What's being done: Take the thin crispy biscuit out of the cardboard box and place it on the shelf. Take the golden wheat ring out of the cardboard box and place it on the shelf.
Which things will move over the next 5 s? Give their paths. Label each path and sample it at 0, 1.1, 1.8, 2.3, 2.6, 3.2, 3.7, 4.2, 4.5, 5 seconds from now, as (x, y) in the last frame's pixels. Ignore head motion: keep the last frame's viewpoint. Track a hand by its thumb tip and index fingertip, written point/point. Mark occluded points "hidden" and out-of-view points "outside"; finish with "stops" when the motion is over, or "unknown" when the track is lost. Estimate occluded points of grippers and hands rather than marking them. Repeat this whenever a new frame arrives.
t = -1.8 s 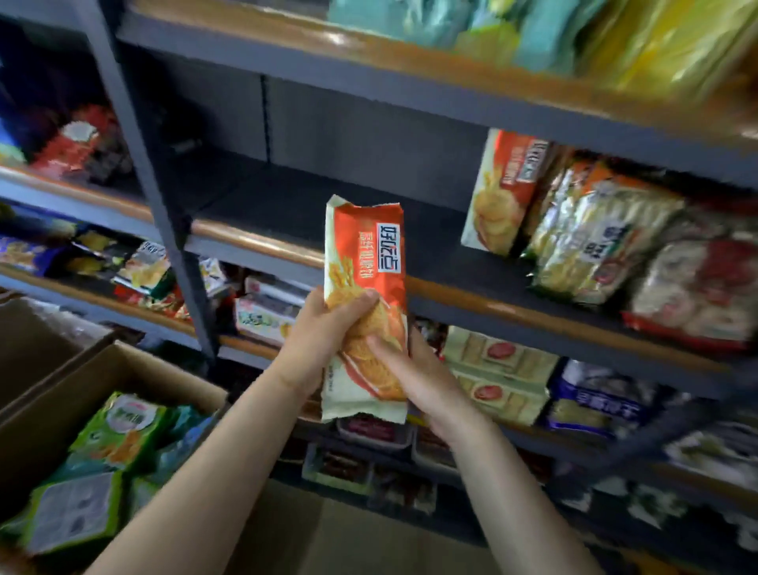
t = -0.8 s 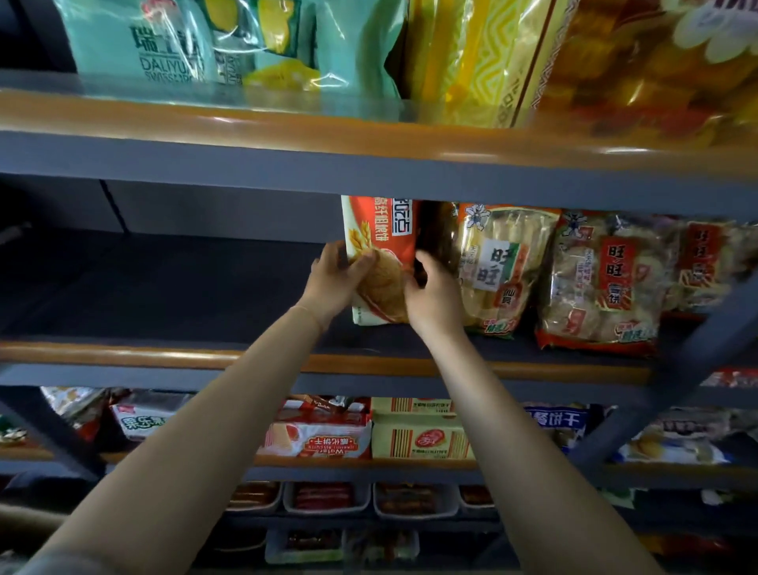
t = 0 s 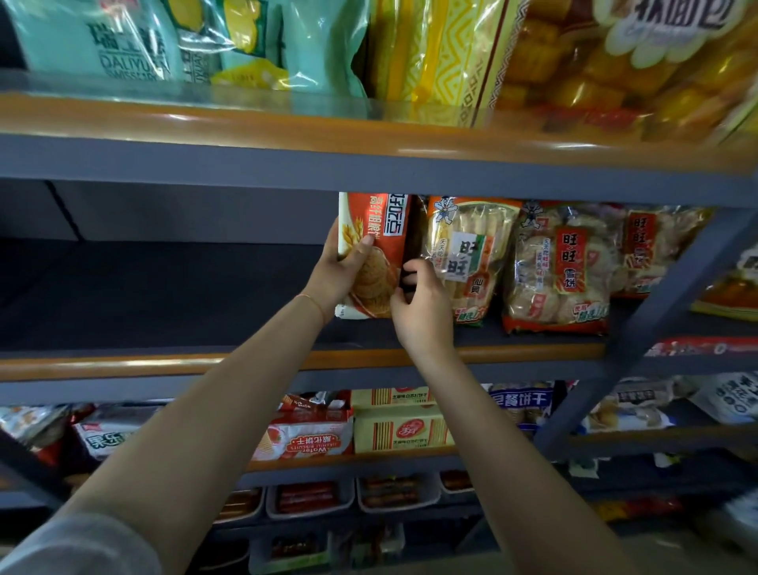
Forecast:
orange and white biscuit pack: (371, 253) hidden hidden hidden hidden hidden (355, 233) stops
orange and white biscuit pack: hidden outside outside outside outside (364, 299) (371, 262) (370, 265) (375, 265) (378, 261)
left hand: (375, 234)/(356, 218) outside outside outside outside (358, 385)/(333, 318) (389, 311)/(364, 279) (372, 283)/(344, 264) (362, 263)/(340, 264) (325, 301)/(325, 309)
right hand: (397, 289)/(403, 268) outside outside outside outside (391, 376)/(399, 363) (416, 300)/(422, 296) (406, 291)/(407, 298) (407, 289)/(410, 296) (388, 321)/(399, 348)

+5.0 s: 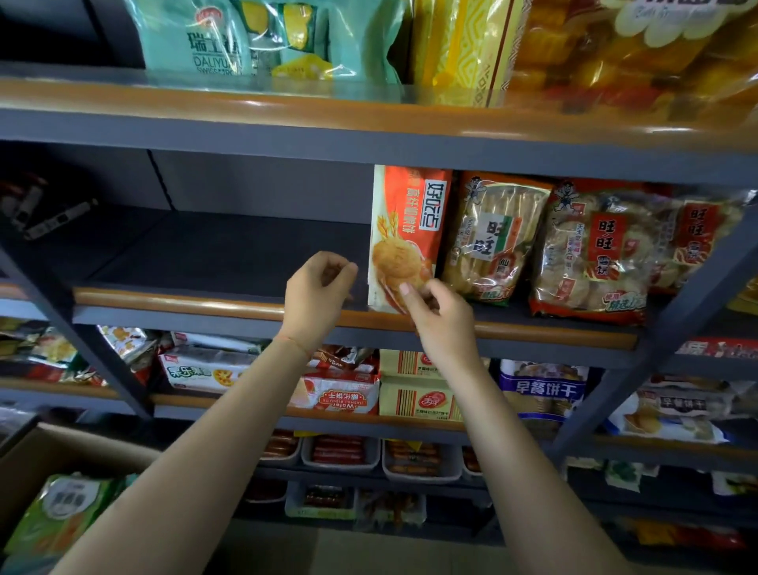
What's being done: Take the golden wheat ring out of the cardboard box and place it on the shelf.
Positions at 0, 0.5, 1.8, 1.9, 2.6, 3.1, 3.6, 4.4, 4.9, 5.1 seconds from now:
green golden wheat ring pack: outside outside outside outside (63, 393) (252, 391) (238, 288) (305, 210) (335, 205) (335, 204)
left hand: (351, 265)/(351, 273) (133, 478)/(131, 489) outside outside outside/(49, 398) (224, 361)/(212, 321) (180, 273)/(184, 285) (289, 218)/(288, 207) (318, 215)/(309, 200) (316, 220)/(305, 205)
right hand: (403, 286)/(411, 311) (189, 445)/(216, 463) outside outside (96, 388)/(126, 372) (253, 347)/(271, 317) (239, 310)/(275, 293) (317, 203)/(333, 198) (348, 213)/(382, 204) (351, 214)/(381, 206)

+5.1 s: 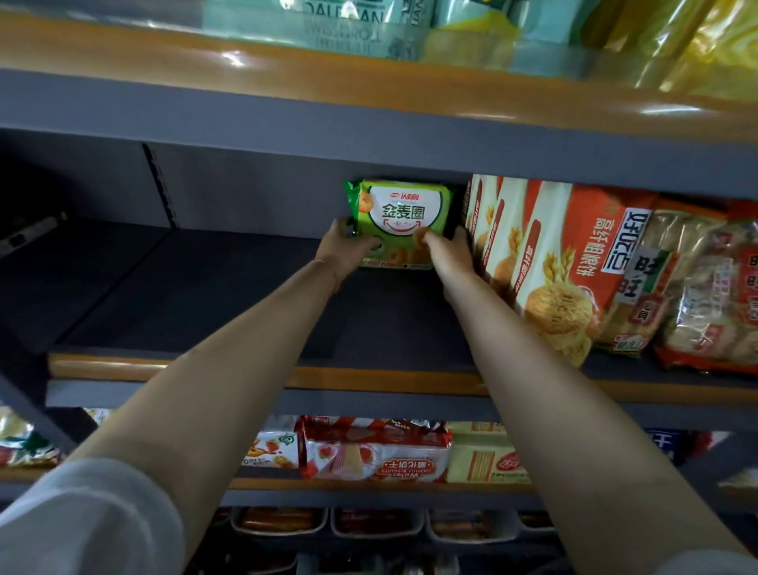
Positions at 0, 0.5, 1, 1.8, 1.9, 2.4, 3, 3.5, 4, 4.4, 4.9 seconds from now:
green golden wheat ring pack: (399, 223) (417, 220) (420, 199) stops
green golden wheat ring pack: outside outside outside outside outside outside outside (235, 455) (374, 289) (396, 238) (411, 237)
left hand: (377, 243)/(356, 223) (398, 245)/(386, 229) (341, 258)/(343, 264) outside outside outside outside (182, 524)/(183, 477) (343, 309)/(315, 295) (365, 247)/(360, 240) (387, 240)/(376, 236)
right hand: (424, 236)/(452, 226) (418, 251)/(430, 231) (401, 264)/(390, 265) outside outside outside outside (300, 432)/(296, 413) (429, 287)/(437, 277) (437, 239)/(448, 232) (427, 252)/(457, 227)

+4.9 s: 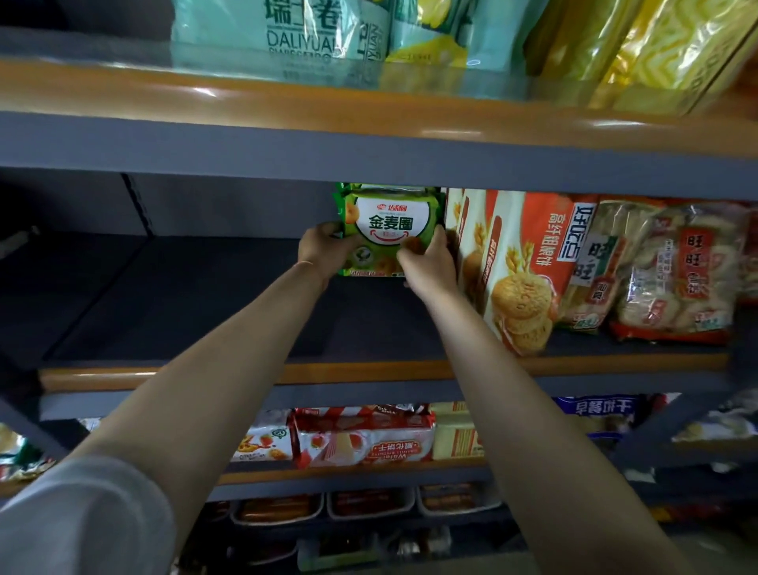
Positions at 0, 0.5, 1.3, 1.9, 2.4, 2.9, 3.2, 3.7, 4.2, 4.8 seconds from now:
green golden wheat ring pack: (386, 234) (390, 217) stops
green golden wheat ring pack: hidden hidden outside outside outside (164, 548) (390, 518) (417, 338) (380, 255) (399, 253)
left hand: (364, 238)/(353, 234) (299, 261)/(300, 259) outside outside outside (80, 556)/(109, 516) (391, 483)/(356, 428) (400, 349)/(392, 330) (342, 280)/(325, 261) (364, 255)/(346, 251)
right hand: (402, 248)/(429, 222) (357, 266)/(360, 274) outside outside outside (199, 518)/(197, 478) (407, 501)/(396, 424) (439, 367)/(436, 340) (412, 260)/(428, 243) (402, 259)/(435, 246)

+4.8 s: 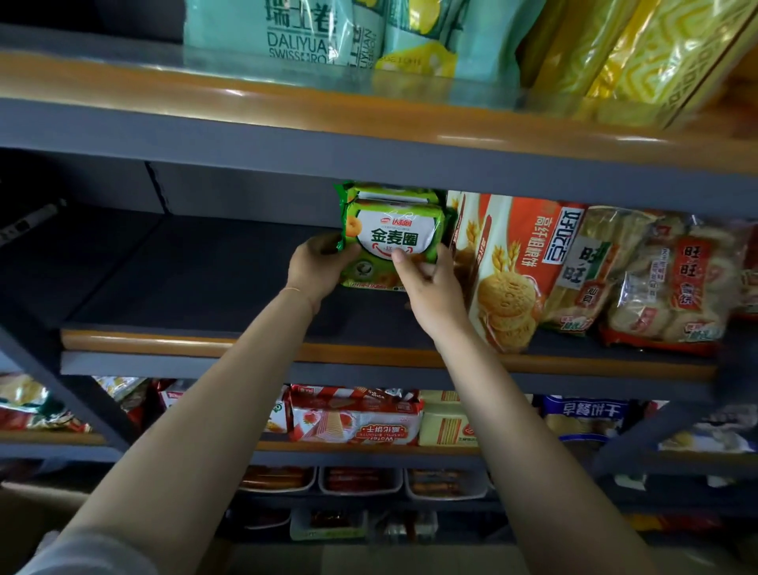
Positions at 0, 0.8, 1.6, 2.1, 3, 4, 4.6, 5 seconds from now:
green golden wheat ring pack: (393, 245) hidden hidden hidden (410, 243) stops
green golden wheat ring pack: outside outside outside outside (305, 345) (384, 264) (376, 250) (376, 250)
left hand: (361, 245)/(346, 240) outside outside outside (269, 396)/(244, 388) (353, 271)/(327, 254) outside outside
right hand: (394, 251)/(430, 241) (75, 569)/outside outside outside (388, 407)/(393, 389) (416, 302)/(449, 271) (143, 564)/outside outside

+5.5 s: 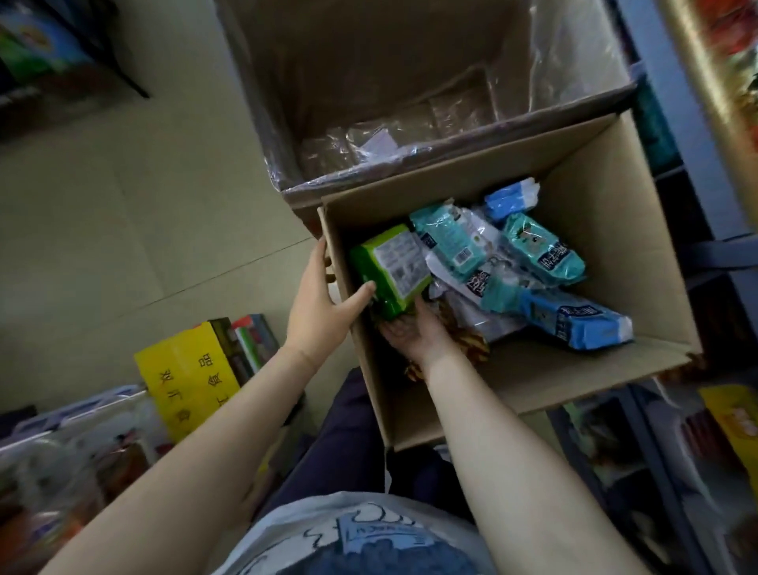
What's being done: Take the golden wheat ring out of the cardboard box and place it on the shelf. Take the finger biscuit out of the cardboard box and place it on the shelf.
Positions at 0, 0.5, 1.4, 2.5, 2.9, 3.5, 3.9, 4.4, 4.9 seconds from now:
green golden wheat ring pack: (392, 269) (425, 289) hidden hidden hidden hidden hidden hidden hidden
left hand: (373, 282)/(330, 236) (400, 325)/(410, 242) unknown
right hand: (409, 287)/(386, 303) (458, 285)/(436, 300) unknown

